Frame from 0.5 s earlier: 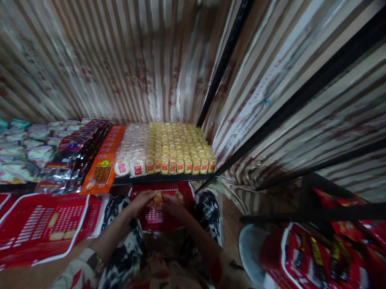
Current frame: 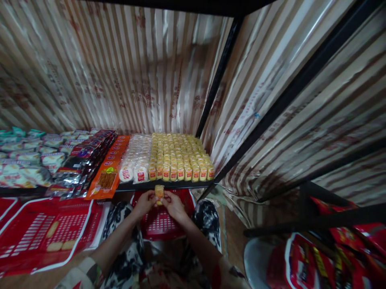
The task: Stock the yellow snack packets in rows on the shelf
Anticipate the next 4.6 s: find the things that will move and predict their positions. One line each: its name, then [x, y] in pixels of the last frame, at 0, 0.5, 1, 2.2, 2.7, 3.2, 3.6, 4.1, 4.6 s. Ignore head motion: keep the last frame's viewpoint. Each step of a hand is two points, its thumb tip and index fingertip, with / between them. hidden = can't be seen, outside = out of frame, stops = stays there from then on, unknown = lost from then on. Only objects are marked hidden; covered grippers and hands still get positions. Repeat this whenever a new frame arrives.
yellow snack packet: [159, 193] [160, 177] stops
yellow snack packet: hidden hidden hidden hidden hidden hidden [168, 205] [173, 200] [171, 187]
left hand: [159, 199]/[159, 196] [157, 182]/[158, 177] [157, 179]/[156, 174] [165, 213]/[168, 215] unknown
right hand: [160, 200]/[158, 195] [163, 186]/[162, 177] [164, 186]/[163, 176] unknown

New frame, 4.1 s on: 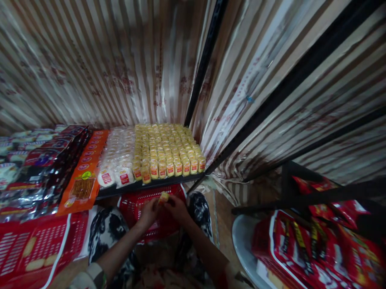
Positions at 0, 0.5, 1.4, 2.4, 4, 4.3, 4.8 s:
yellow snack packet: [164, 197] [161, 185] [154, 176] stops
left hand: [162, 204]/[163, 202] [160, 191]/[158, 185] [147, 180]/[145, 179] [159, 216]/[161, 219] [151, 201]/[152, 203] [150, 199]/[152, 201] [154, 203]/[152, 197]
right hand: [165, 204]/[163, 199] [165, 188]/[164, 181] [158, 180]/[159, 176] unknown

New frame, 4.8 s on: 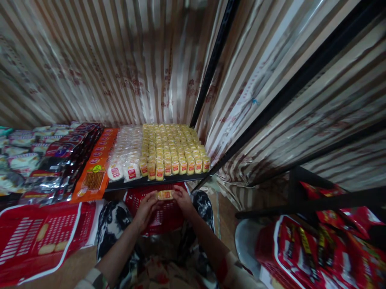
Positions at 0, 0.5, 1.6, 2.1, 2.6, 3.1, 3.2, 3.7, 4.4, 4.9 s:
yellow snack packet: [165, 194] [165, 194] [169, 174] [169, 170] stops
left hand: [159, 198]/[157, 193] [163, 196]/[164, 186] [161, 181]/[161, 179] [161, 176]/[161, 178] [160, 175]/[161, 177] [157, 179]/[157, 178] [155, 177]/[154, 176] [156, 173]/[153, 174] [149, 172]/[143, 165] [154, 171]/[147, 164]
right hand: [172, 192]/[173, 188] [169, 199]/[168, 194] [171, 175]/[173, 169] [170, 174]/[171, 173] stops

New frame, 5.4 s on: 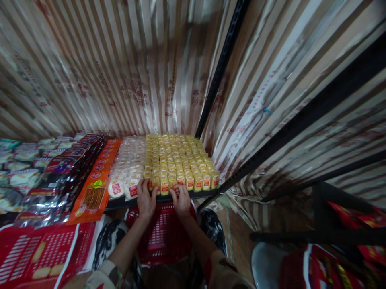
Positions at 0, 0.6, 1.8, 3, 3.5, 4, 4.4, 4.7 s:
left hand: [155, 187]/[150, 180] [154, 185]/[152, 186] [173, 199]/[175, 194] [173, 201]/[178, 194] [165, 207]/[172, 197] [160, 204]/[165, 192] [159, 204]/[164, 191] [156, 204]/[159, 191]
right hand: [172, 190]/[173, 190] [173, 191]/[173, 191] [190, 193]/[187, 182] [207, 194]/[212, 181] [184, 208]/[178, 194] [177, 205]/[168, 190] stops

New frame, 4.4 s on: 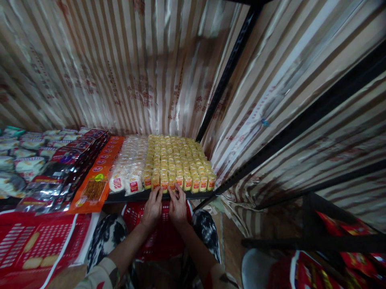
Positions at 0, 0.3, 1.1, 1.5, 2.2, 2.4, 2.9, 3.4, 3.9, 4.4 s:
left hand: [157, 201]/[163, 189] [155, 200]/[159, 188] [152, 191]/[154, 180] [133, 189]/[130, 180] [138, 186]/[129, 176] [139, 184]/[130, 174] [136, 186]/[132, 178] [128, 184]/[119, 177] [128, 185]/[119, 177] [138, 201]/[137, 189]

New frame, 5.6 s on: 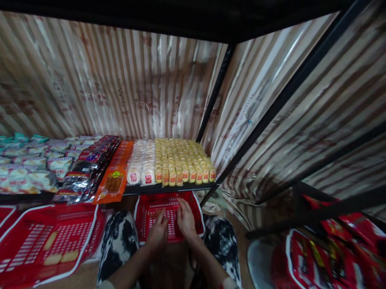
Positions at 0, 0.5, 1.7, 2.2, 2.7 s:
left hand: [165, 227]/[170, 220] [163, 236]/[171, 230] [174, 211]/[178, 207] [193, 183]/[189, 177] [199, 178]/[198, 175]
right hand: [181, 208]/[176, 199] [186, 217]/[181, 205] [191, 187]/[189, 175] stops

